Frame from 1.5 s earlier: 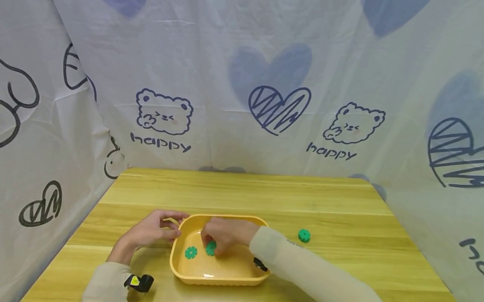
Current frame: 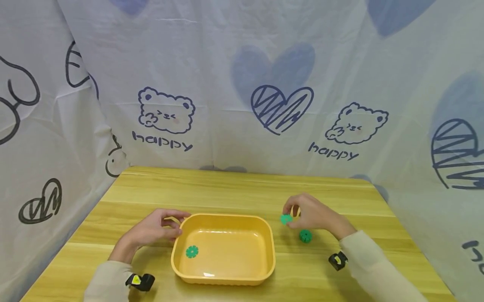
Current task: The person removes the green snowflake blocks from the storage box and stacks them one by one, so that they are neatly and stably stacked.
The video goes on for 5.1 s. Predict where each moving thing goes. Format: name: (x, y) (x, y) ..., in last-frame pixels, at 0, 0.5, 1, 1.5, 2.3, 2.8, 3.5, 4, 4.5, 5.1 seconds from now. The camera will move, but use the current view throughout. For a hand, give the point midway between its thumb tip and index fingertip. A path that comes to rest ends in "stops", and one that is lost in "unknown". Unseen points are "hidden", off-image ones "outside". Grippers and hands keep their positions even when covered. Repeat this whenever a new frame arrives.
green snowflake block: (287, 219) (304, 229) (307, 233) stops
right hand: (282, 218) (298, 225) (301, 229) (299, 230) (299, 231) (291, 221) (240, 219) (213, 232) (205, 242) (196, 249)

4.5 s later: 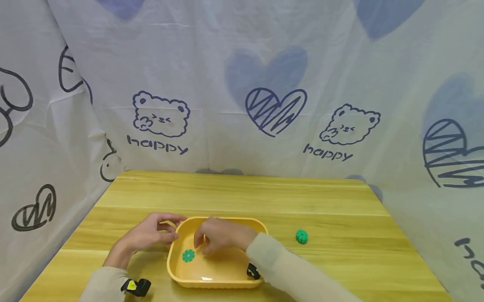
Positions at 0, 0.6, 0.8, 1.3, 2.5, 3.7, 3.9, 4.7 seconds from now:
green snowflake block: (188, 256) (188, 256) (187, 256) (187, 257) (197, 255) (252, 218) (267, 217) (301, 229)
right hand: (201, 245) (192, 252) (193, 252) (191, 252) (200, 248) (251, 216) (265, 216) (297, 225)

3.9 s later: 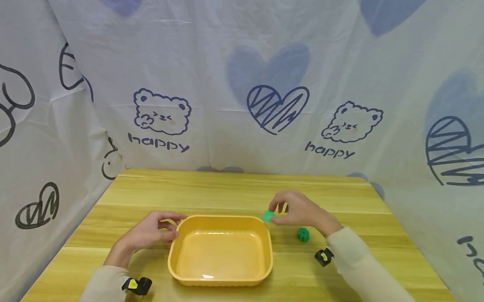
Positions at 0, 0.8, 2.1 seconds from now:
green snowflake block: (268, 216) (303, 227) hidden
right hand: (267, 214) (299, 223) unknown

